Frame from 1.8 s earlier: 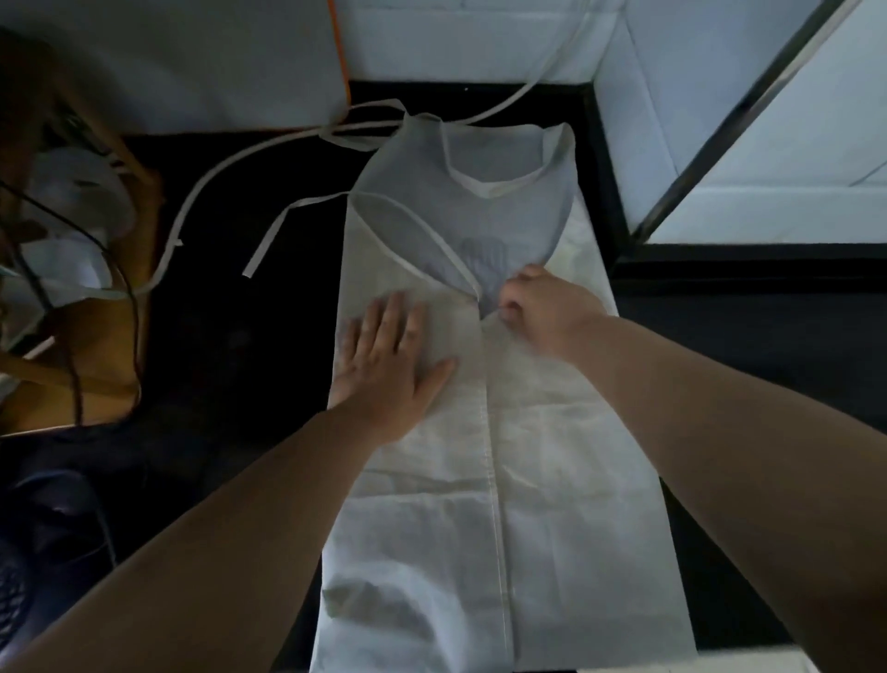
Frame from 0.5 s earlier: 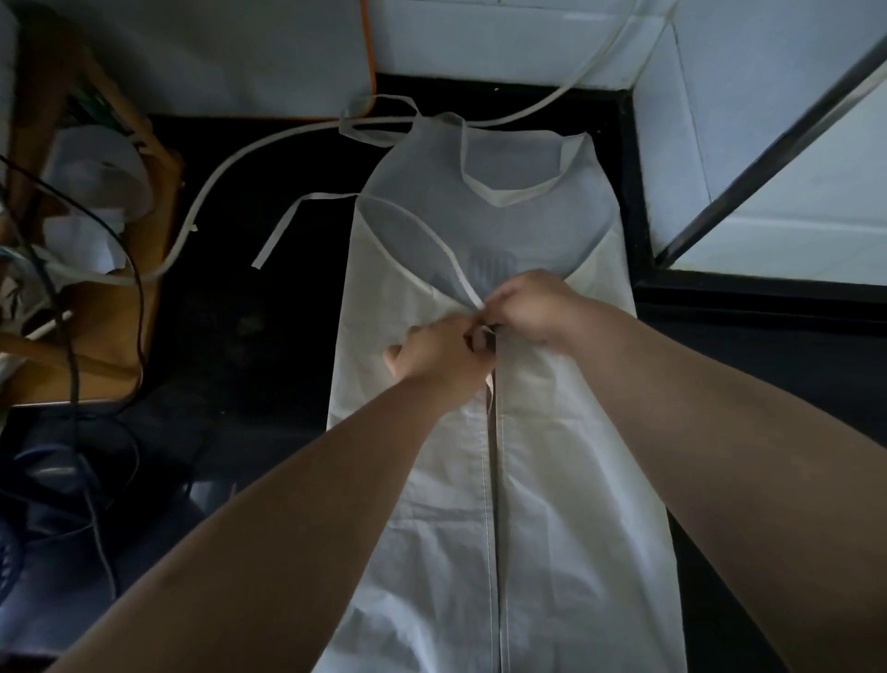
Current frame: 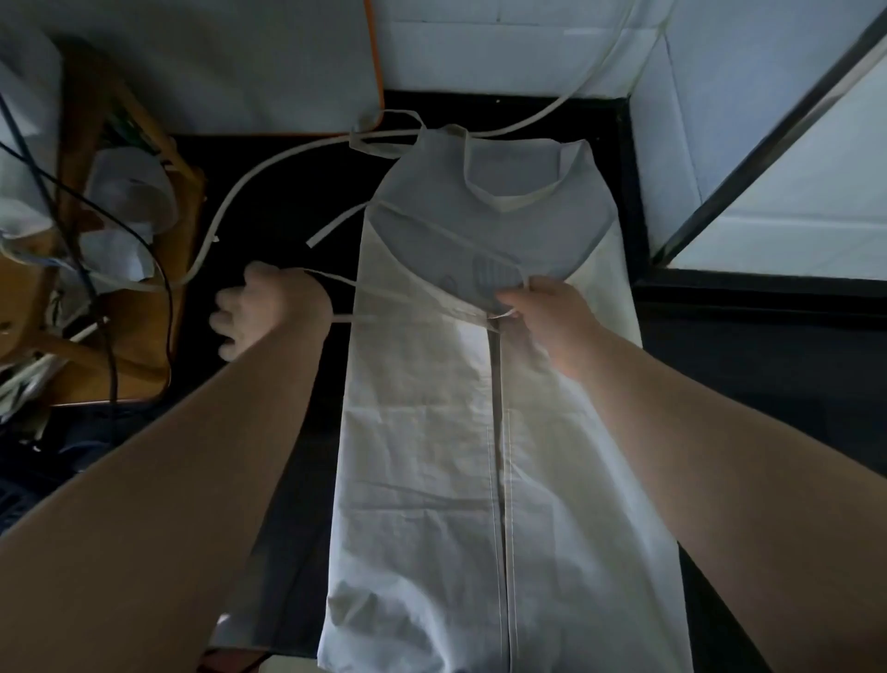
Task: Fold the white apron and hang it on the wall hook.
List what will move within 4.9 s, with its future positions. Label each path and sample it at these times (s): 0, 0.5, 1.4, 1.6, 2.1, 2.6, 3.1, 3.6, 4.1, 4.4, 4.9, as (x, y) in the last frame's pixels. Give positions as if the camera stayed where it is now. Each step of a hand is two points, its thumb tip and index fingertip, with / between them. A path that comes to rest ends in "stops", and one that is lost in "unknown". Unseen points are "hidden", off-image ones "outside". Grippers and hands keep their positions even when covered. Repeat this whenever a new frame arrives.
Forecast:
white apron: (496, 400) (499, 414) (499, 388) (498, 390) (497, 406) (480, 394) (483, 431) (476, 437) (467, 387) (464, 427) (463, 459)
left hand: (271, 277)/(254, 275) (441, 350)/(445, 321) (493, 363)/(482, 311) (492, 363)/(478, 298) (479, 421)/(450, 333) (451, 350)/(470, 294) (494, 445)/(485, 380) (432, 571)/(395, 474) (420, 481)/(401, 417) (406, 635)/(388, 502) outside/(417, 617)
right hand: (493, 299)/(504, 303) (686, 334)/(725, 341) (522, 305)/(521, 312) (518, 291)/(517, 294) (521, 387)/(536, 305) (546, 308)/(575, 278) (579, 484)/(573, 477) (508, 550)/(533, 466) (494, 463)/(508, 417) (488, 515)/(493, 468) outside/(500, 595)

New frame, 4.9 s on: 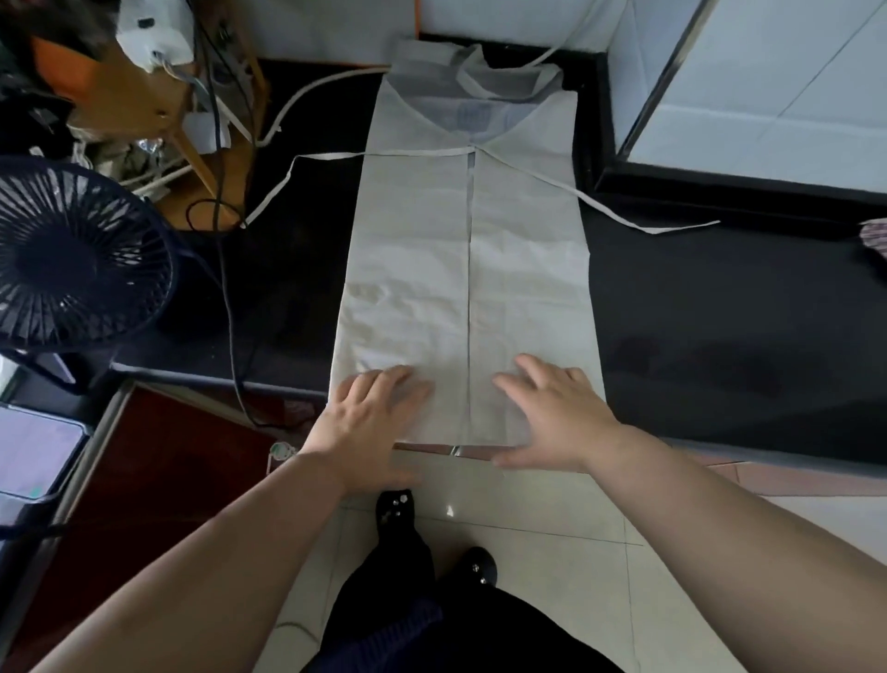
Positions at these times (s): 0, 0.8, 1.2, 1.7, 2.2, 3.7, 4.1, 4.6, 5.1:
white apron: (470, 257) (471, 229) (471, 224) (477, 223) (469, 208) (477, 218) (474, 219) stops
left hand: (414, 482)/(426, 388) (359, 355)/(362, 354) (362, 334)/(360, 342) (374, 352)/(356, 325) (382, 353)/(351, 317) (367, 354)/(386, 348) (359, 322)/(342, 336) (385, 343)/(388, 321) (363, 310)/(359, 314)
right hand: (489, 453)/(490, 374) (536, 360)/(535, 372) (573, 363)/(566, 371) (564, 339)/(581, 306) (361, 331)/(352, 320) (538, 344)/(567, 372) (573, 357)/(580, 367) (522, 386)/(534, 334) (526, 336)/(546, 349)

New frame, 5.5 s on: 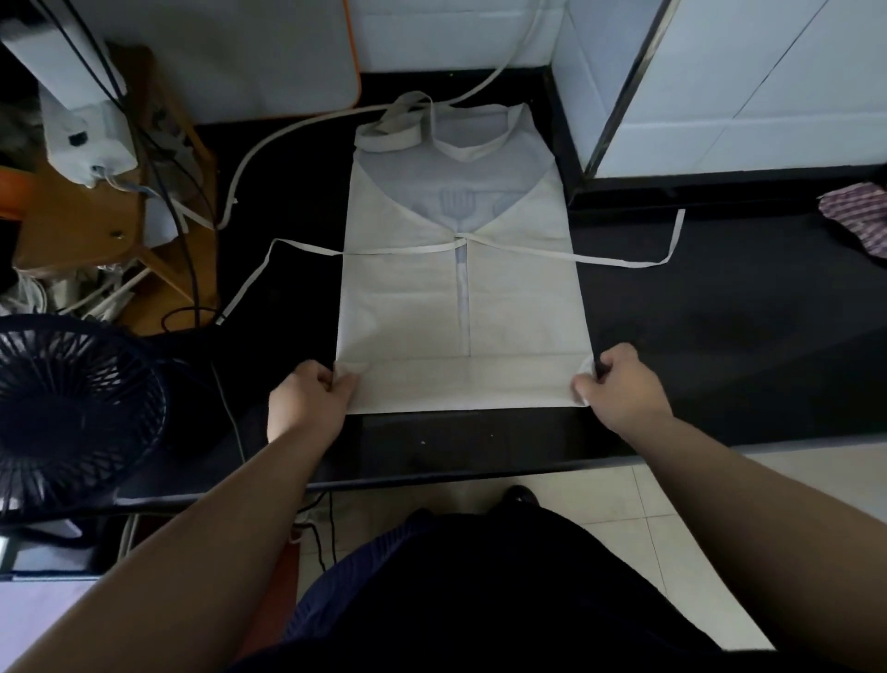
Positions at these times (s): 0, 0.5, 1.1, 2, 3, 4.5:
left hand: (355, 370)/(332, 379) (402, 441)/(397, 383) (367, 388)/(368, 383) (374, 422)/(390, 362) (373, 353)/(373, 345) (382, 374)/(342, 324)
right hand: (579, 376)/(595, 366) (572, 371)/(570, 374) (593, 364)/(596, 373) (565, 396)/(562, 350) (582, 349)/(568, 340) (578, 365)/(583, 313)

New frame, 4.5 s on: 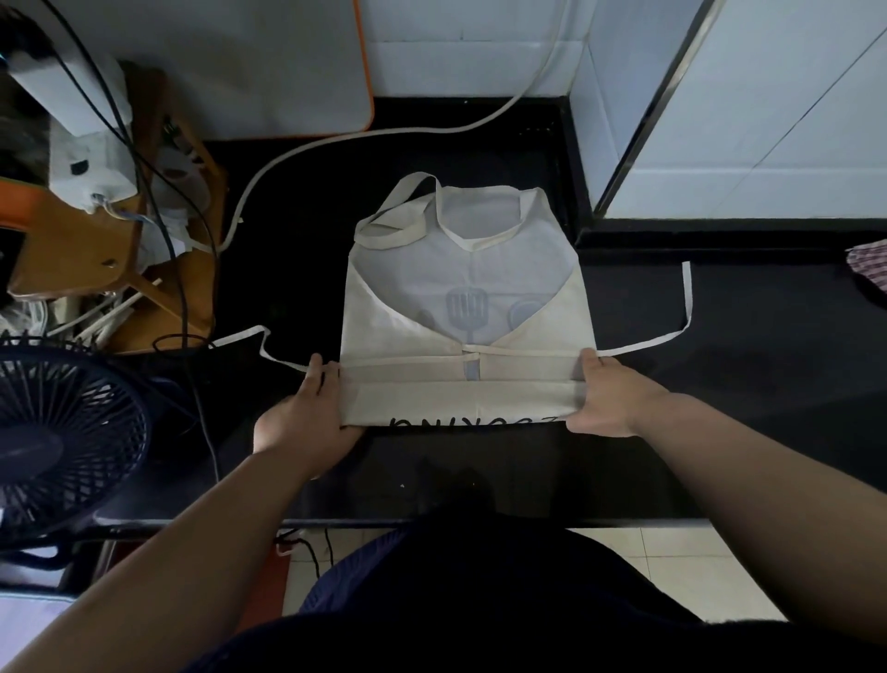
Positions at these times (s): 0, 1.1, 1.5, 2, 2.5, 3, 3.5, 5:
white apron: (467, 314) (461, 297) (463, 299) (473, 321) (478, 386) (458, 403) (467, 422) (475, 408)
left hand: (367, 409)/(333, 354) (352, 357)/(321, 365) (416, 422)/(398, 342) (384, 409)/(388, 353) (385, 444)/(374, 441) (367, 449)/(380, 417) (380, 455)/(372, 460) (428, 294)/(426, 293)
right hand: (570, 415)/(582, 358) (577, 347)/(599, 346) (545, 377)/(542, 339) (579, 399)/(581, 407) (606, 438)/(619, 445) (561, 458)/(554, 431) (557, 456)/(583, 454) (532, 315)/(529, 298)

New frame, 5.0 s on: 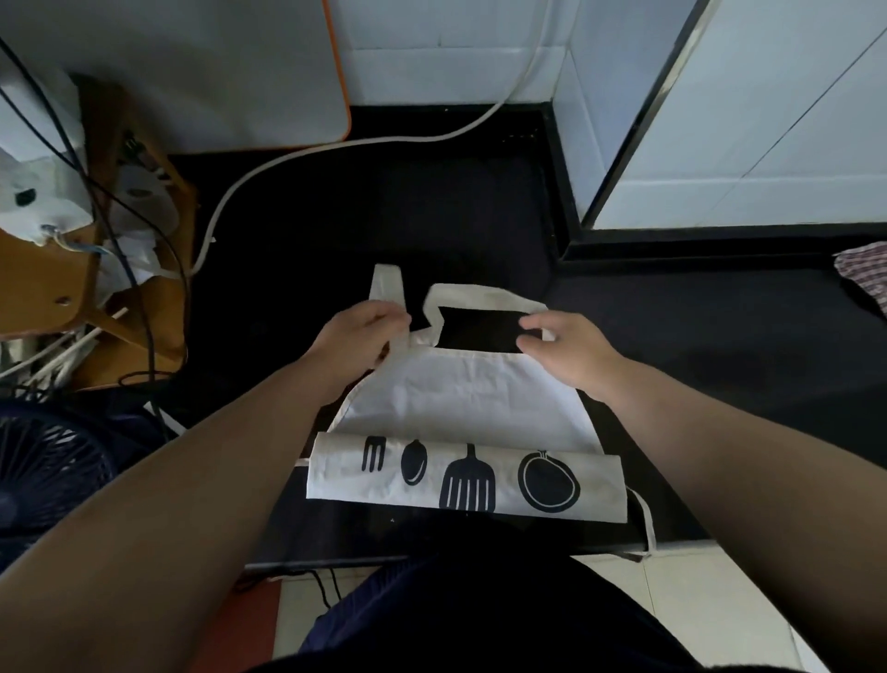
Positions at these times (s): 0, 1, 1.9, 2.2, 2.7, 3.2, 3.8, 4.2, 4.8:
white apron: (466, 433) (469, 424) (465, 426) (472, 429) (473, 428) (468, 447) (457, 431) (475, 440) (509, 438)
left hand: (413, 317)/(411, 314) (403, 302)/(392, 226) (430, 534)/(434, 439) (408, 425)/(406, 389) (435, 451)/(417, 415) (415, 479)/(399, 414) (389, 413)/(357, 435) (399, 435)/(398, 397) (466, 460)/(437, 395)
right hand: (522, 334)/(518, 315) (546, 288)/(550, 254) (523, 470)/(524, 447) (554, 420)/(533, 397) (538, 430)/(539, 388) (519, 457)/(526, 406) (509, 438)/(509, 415) (506, 439)/(507, 416) (553, 416)/(587, 451)

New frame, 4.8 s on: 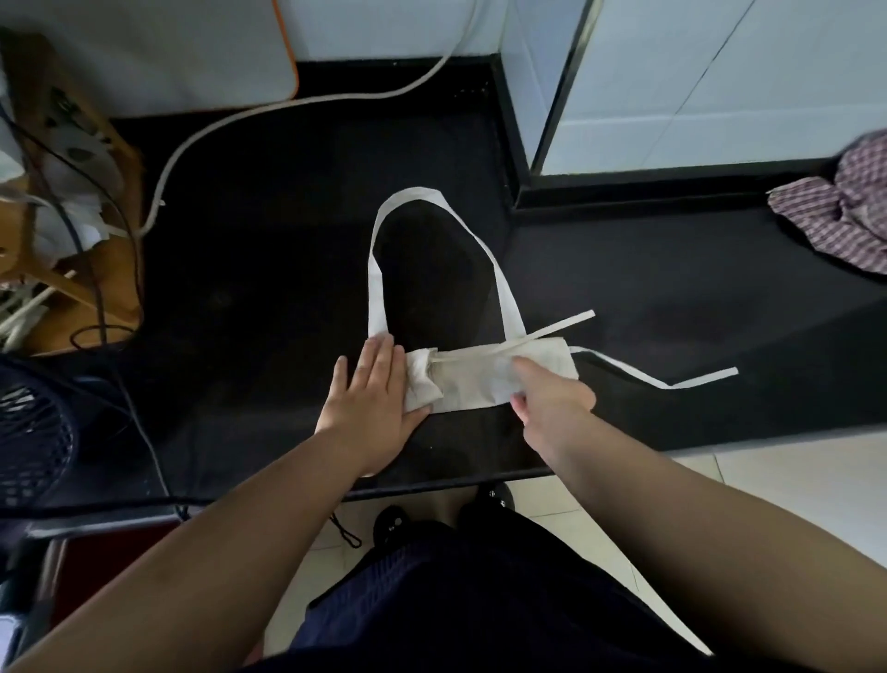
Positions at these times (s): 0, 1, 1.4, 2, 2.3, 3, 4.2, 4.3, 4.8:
white apron: (468, 376) (422, 436) (431, 456) (419, 462) (414, 470) (419, 466) (428, 465) (425, 464) (420, 470)
left hand: (427, 397)/(398, 340) (397, 446)/(410, 382) (417, 453)/(427, 421) (425, 426)/(441, 432) (434, 430)/(443, 442) (421, 434)/(434, 434) (384, 422)/(392, 435) (390, 426)/(394, 439) (350, 442)/(360, 453)
right hand: (509, 351)/(544, 385) (482, 461)/(438, 415) (436, 440)/(439, 401) (431, 433)/(427, 459) (432, 431)/(422, 454) (437, 439)/(417, 439) (466, 441)/(457, 460) (450, 443)/(446, 463) (472, 448)/(475, 478)

